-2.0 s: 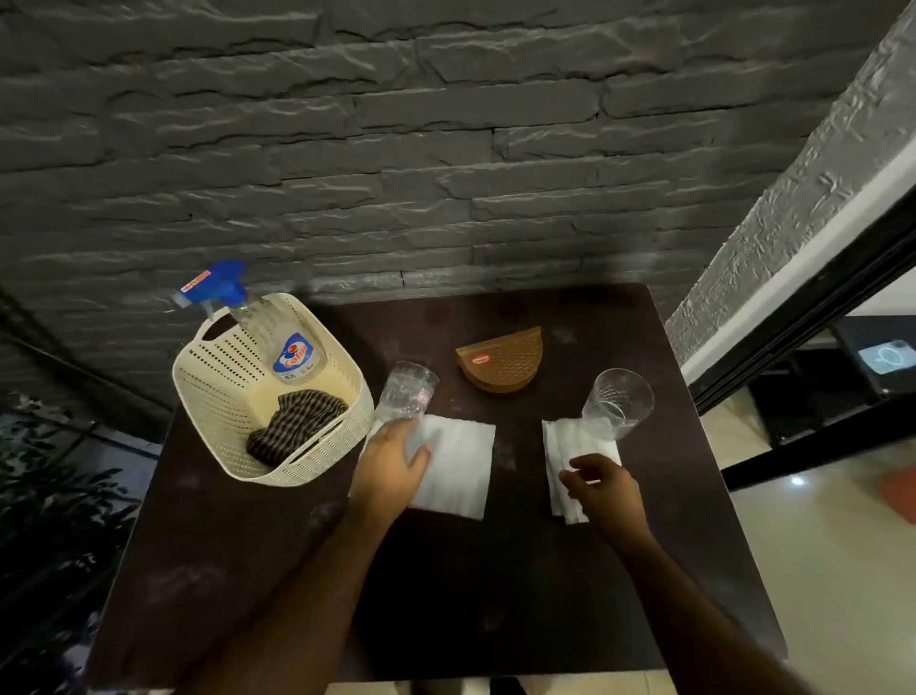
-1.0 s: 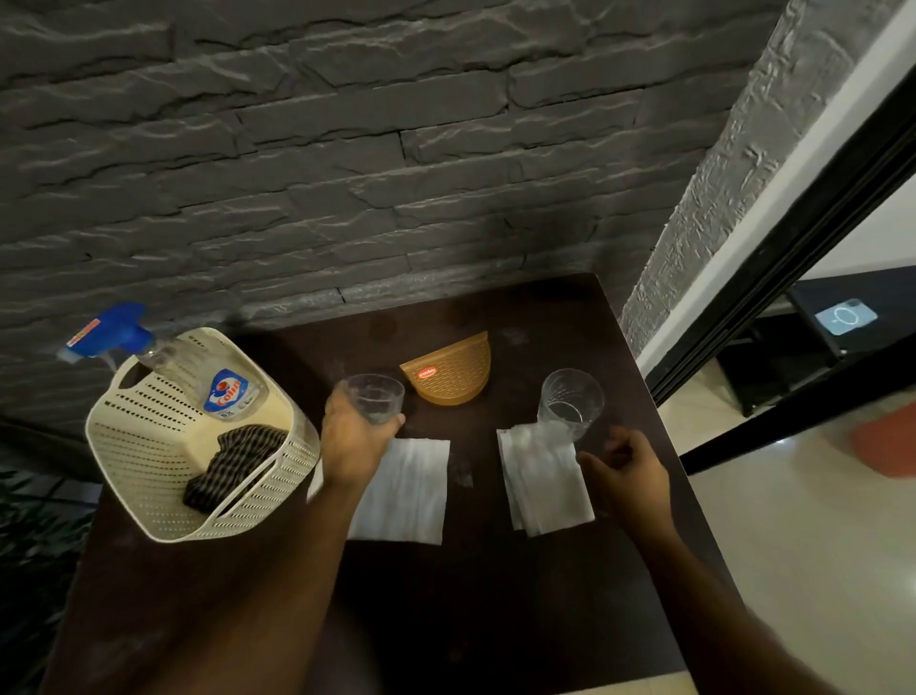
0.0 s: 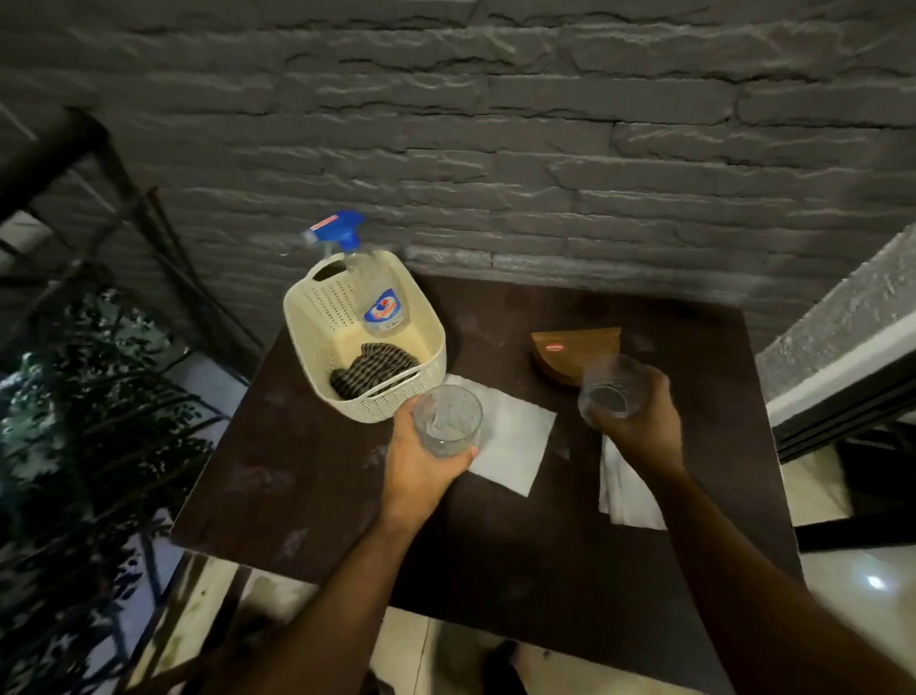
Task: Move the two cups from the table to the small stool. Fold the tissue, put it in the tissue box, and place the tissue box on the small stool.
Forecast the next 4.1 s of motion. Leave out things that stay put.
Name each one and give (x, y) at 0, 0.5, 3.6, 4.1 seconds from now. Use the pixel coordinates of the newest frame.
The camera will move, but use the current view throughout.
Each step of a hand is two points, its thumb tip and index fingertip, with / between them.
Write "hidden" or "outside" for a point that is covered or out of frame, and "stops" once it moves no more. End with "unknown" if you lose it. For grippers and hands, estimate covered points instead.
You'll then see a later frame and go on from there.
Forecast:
clear glass cup: (448, 420) (156, 593) hidden hidden
clear glass cup: (613, 391) (293, 509) hidden hidden
left hand: (480, 453)/(429, 399) (199, 619)/(118, 587) (310, 416)/(277, 377) (459, 279)/(445, 234)
right hand: (584, 411)/(632, 369) (249, 568)/(289, 487) (469, 407)/(482, 359) (559, 330)/(593, 291)

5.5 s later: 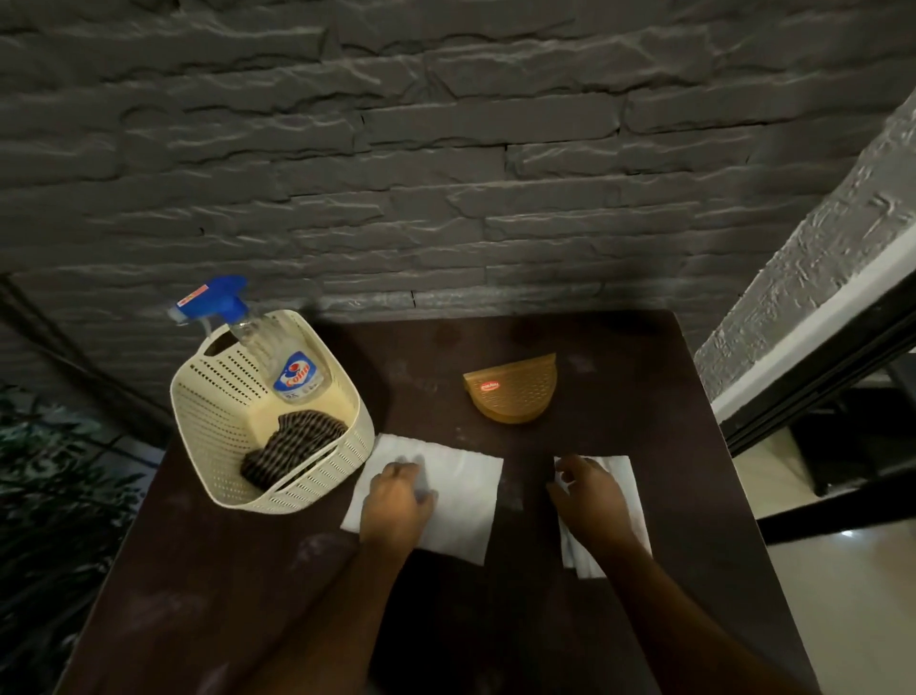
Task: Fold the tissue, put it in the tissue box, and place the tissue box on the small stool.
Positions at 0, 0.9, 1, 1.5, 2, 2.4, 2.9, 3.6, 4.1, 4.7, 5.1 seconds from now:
white paper tissue: (437, 496) (433, 498) (433, 499) (450, 506) (453, 503) (452, 502) (410, 502) (427, 503) stops
white paper tissue: (608, 513) (608, 513) (608, 513) (608, 513) (600, 520) (582, 495) (453, 508) (479, 487) (489, 499) (472, 491) (473, 489)
left hand: (430, 487)/(414, 459) (409, 495)/(394, 493) (407, 488)/(385, 489) (408, 514)/(384, 493) (401, 487)/(376, 489) (405, 499)/(378, 487) (393, 497)/(390, 492) (391, 496)/(390, 486) (392, 499)/(390, 487) (390, 498)/(389, 485) (398, 491)/(396, 475)
right hand: (547, 485)/(550, 467) (472, 490)/(472, 494) (458, 494)/(469, 504) (495, 514)/(517, 492) (619, 497)/(653, 490) (578, 467)/(587, 459) (476, 499)/(486, 490) (514, 457)/(524, 441) (453, 503)/(476, 456) (448, 496)/(453, 471) (444, 492)/(450, 483)

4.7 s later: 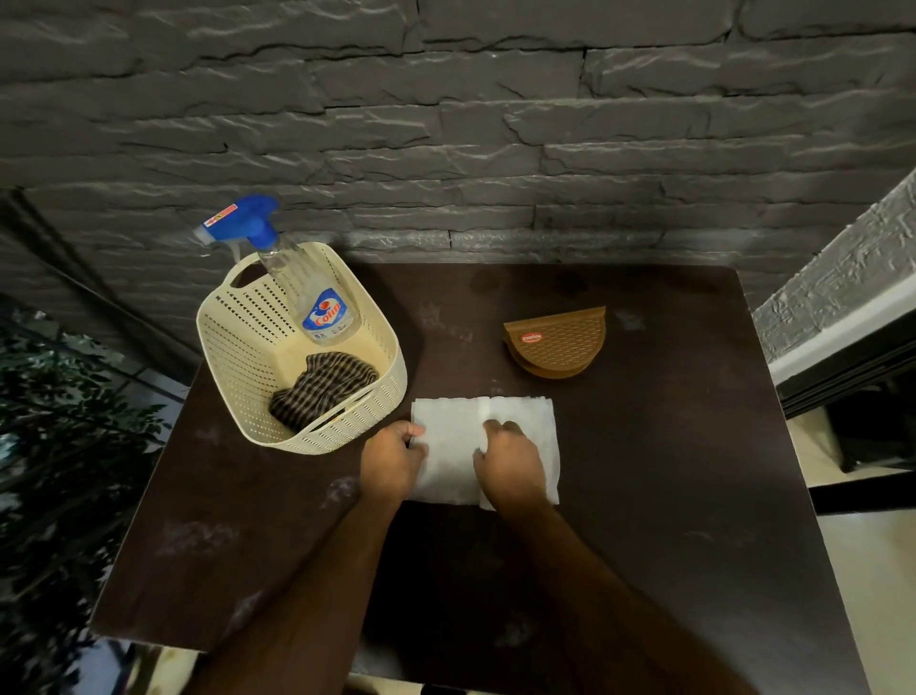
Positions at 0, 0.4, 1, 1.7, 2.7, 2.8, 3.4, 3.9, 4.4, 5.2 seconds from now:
white paper tissue: (455, 450) (458, 448) (522, 433) (524, 450) (575, 440) (579, 437) (612, 385) (603, 364) (560, 301) (519, 363)
brown semicircular tissue holder: (555, 342) (555, 342) (555, 342) (555, 342) (555, 342) (564, 341) (547, 348) (522, 396) (530, 384) (528, 394)
left hand: (422, 445)/(420, 432) (432, 439)/(430, 422) (536, 445)/(541, 414) (506, 435)/(495, 430) (529, 376)/(523, 346) (547, 366)/(541, 316) (564, 347)/(542, 341) (525, 370)/(528, 367) (508, 363)/(513, 317) (503, 373)/(502, 361)
right hand: (483, 447)/(487, 423) (479, 443)/(483, 434) (550, 430)/(537, 428) (533, 445)/(564, 420) (576, 421)/(585, 416) (583, 418)/(589, 413) (618, 369)/(624, 358) (606, 340)/(627, 317) (587, 307)/(580, 290) (557, 348)/(552, 344)

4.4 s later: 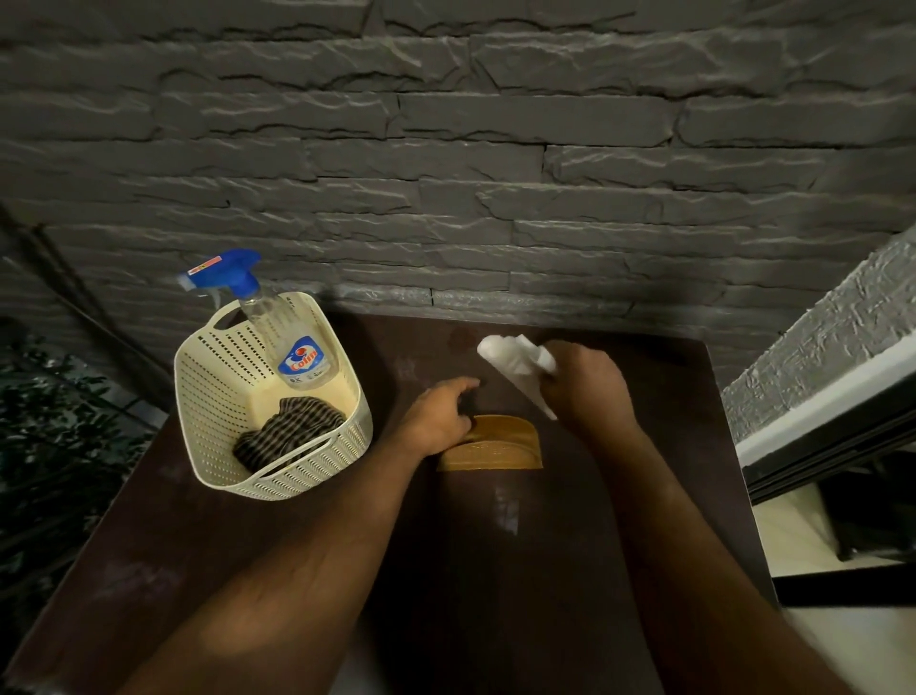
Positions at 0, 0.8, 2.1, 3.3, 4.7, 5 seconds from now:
white paper tissue: (518, 365) (475, 424) (472, 436) (437, 451) outside outside
brown semicircular tissue holder: (491, 444) (485, 455) (484, 449) (456, 458) outside outside
left hand: (469, 422)/(478, 376) (463, 431)/(462, 420) (465, 441)/(465, 422) (426, 466)/(420, 427) outside outside
right hand: (543, 373)/(537, 356) (517, 410)/(514, 406) (507, 446)/(508, 435) (479, 459)/(473, 421) outside outside

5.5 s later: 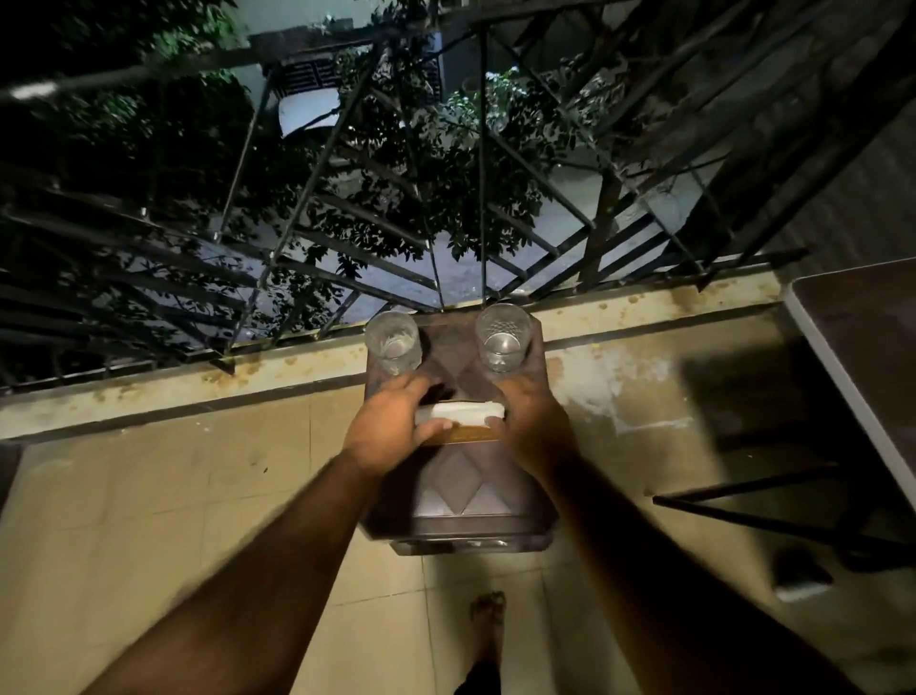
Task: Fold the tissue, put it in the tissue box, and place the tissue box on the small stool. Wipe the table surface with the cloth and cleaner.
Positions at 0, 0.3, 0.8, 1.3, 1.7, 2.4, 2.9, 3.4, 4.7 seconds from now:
left hand: (452, 417)/(438, 384) (645, 360)/(638, 329) outside outside outside outside outside outside unknown
right hand: (496, 417)/(502, 379) (668, 376)/(679, 338) outside outside outside outside unknown

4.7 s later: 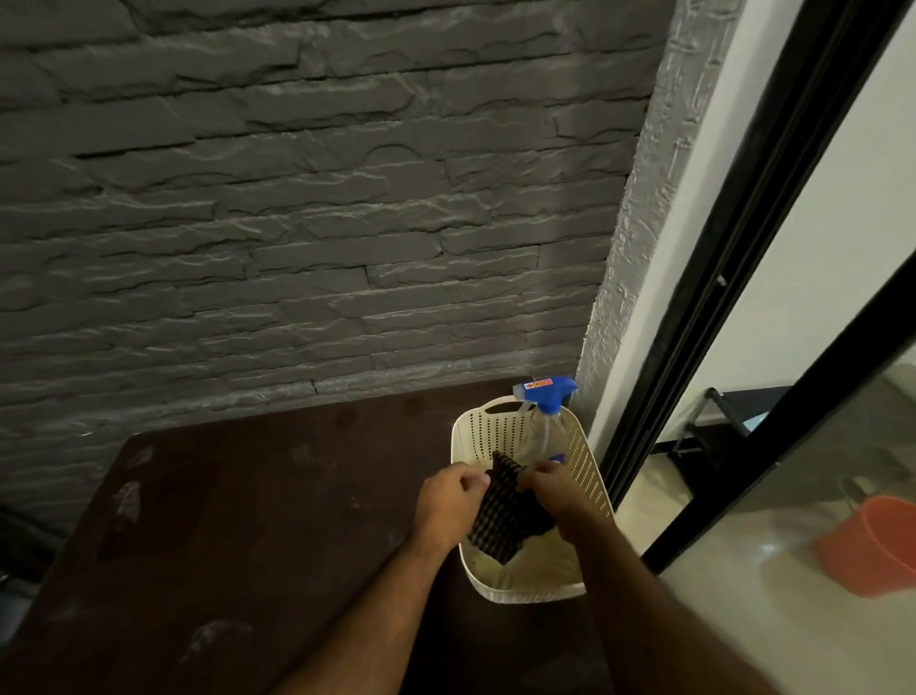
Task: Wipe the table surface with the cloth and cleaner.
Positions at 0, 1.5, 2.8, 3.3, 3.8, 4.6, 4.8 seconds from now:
spray cleaner bottle with blue nozzle: (542, 431) (539, 441) (419, 381) (217, 507) (157, 556) (148, 559) (142, 580)
dark checkered cloth: (507, 509) (468, 472) (343, 399) (116, 507) outside outside outside
left hand: (484, 474)/(485, 482) (486, 446)/(478, 446) (349, 379)/(351, 377) (120, 487)/(127, 485) (11, 535)/(9, 535) outside outside
right hand: (514, 481)/(514, 476) (543, 440)/(558, 440) (395, 331)/(403, 328) (150, 466)/(172, 453) (79, 509)/(85, 494) (52, 511)/(59, 499) (34, 538)/(51, 529)

